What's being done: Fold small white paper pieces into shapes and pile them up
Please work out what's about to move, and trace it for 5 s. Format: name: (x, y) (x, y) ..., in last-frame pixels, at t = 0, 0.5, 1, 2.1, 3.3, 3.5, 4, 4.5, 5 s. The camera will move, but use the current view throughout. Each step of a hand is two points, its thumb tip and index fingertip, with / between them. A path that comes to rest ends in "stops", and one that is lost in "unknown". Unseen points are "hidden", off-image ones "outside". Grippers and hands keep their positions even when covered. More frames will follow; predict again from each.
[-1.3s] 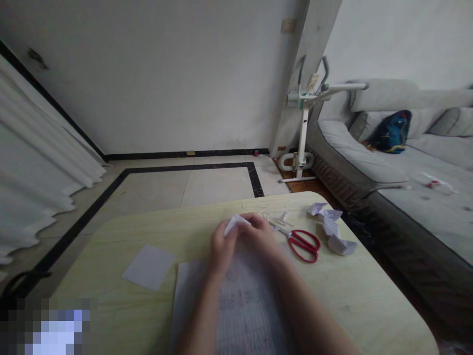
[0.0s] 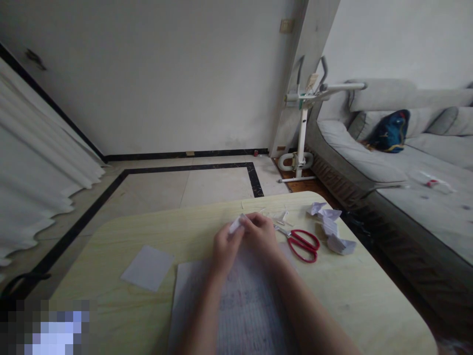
left hand: (243, 227)/(244, 226) (238, 225)/(241, 226) (231, 223)/(233, 219) (238, 223)/(240, 222) (233, 222)/(238, 228) stops
right hand: (242, 219)/(241, 223) (241, 219)/(241, 224) (234, 231)/(233, 212) (242, 222)/(241, 212) (241, 218)/(241, 227) (242, 218)/(240, 226) (241, 217)/(241, 227) (242, 221)/(240, 226) (241, 223)/(240, 227)

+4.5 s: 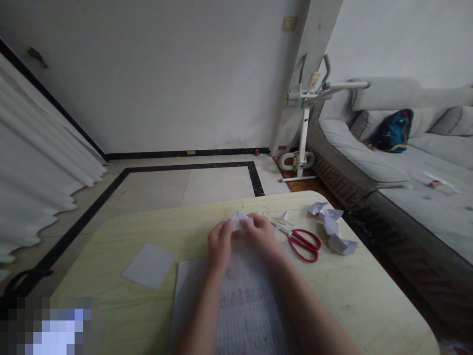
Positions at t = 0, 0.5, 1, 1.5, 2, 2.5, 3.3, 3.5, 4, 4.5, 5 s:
left hand: (233, 221)/(237, 227) (234, 222)/(239, 227) (234, 221)/(236, 225) (237, 223)/(238, 224) (233, 221)/(237, 227) (238, 222)/(238, 226) (232, 220)/(239, 228) (237, 222)/(231, 211) (244, 225)/(238, 215) (242, 224)/(239, 216) (240, 224)/(241, 221)
right hand: (243, 220)/(241, 225) (242, 223)/(241, 227) (243, 219)/(243, 228) (243, 219)/(243, 231) (247, 217)/(247, 231) (243, 219)/(243, 231) (248, 216)/(251, 230) (247, 216)/(246, 228) (248, 216)/(250, 212) stops

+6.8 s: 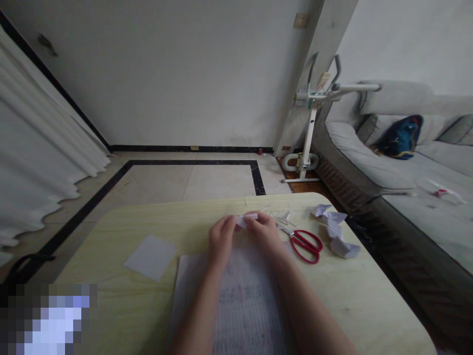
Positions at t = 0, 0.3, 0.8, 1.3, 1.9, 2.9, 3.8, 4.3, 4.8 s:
left hand: (236, 217)/(240, 221) (236, 217)/(240, 221) (240, 218)/(243, 222) (237, 218)/(237, 225) (234, 217)/(236, 226) (234, 217)/(239, 218) (228, 213)/(232, 210) (218, 215)/(235, 227) (217, 218)/(225, 233)
right hand: (247, 219)/(244, 221) (245, 220)/(242, 221) (246, 220)/(245, 222) (245, 218)/(241, 223) (246, 216)/(243, 223) (247, 216)/(248, 229) (249, 215)/(250, 227) (255, 211)/(254, 219) (257, 210)/(255, 217)

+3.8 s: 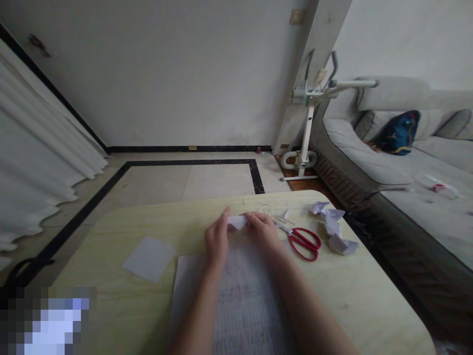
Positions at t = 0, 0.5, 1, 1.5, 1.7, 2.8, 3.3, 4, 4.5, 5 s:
small folded white paper: (237, 222) (243, 217) (246, 216) (251, 213) stops
left hand: (226, 213)/(230, 210) (216, 215)/(233, 227) (215, 218)/(224, 233) (181, 223)/(222, 214) (181, 225)/(225, 219) (192, 221)/(228, 224) (190, 221)/(229, 223) (193, 220)/(232, 225) stops
right hand: (247, 215)/(248, 227) (253, 210)/(252, 219) (255, 209)/(253, 216) (259, 208)/(258, 212) stops

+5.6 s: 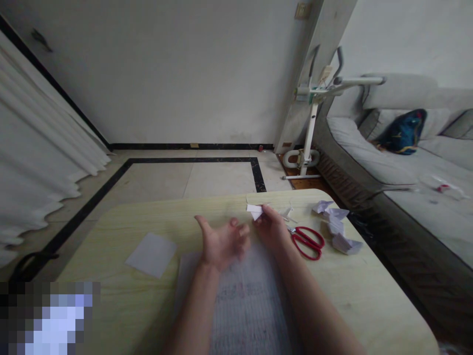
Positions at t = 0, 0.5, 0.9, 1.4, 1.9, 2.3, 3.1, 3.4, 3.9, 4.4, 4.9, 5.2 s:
small folded white paper: (255, 211) (255, 211) (254, 210) (252, 212) (241, 219) (242, 218) (246, 213) (245, 212) (243, 220) (238, 218) stops
left hand: (200, 216)/(236, 225) (200, 216)/(237, 227) (203, 215)/(239, 228) (209, 212)/(233, 216) (236, 215)/(240, 224) (237, 216)/(234, 210) (251, 219)/(248, 211) (248, 219)/(244, 213) (242, 220)/(243, 218) (235, 215)/(239, 215) (238, 216)/(241, 214) (238, 215)/(244, 213)
right hand: (262, 205)/(263, 210) (262, 205)/(262, 210) (262, 205)/(262, 211) (260, 206)/(259, 211) (247, 214)/(245, 220) (246, 217)/(243, 212) (248, 214)/(245, 214) (246, 214)/(244, 215) (246, 214)/(243, 217) (244, 217)/(239, 216) (243, 222)/(238, 212) (244, 221)/(240, 211)

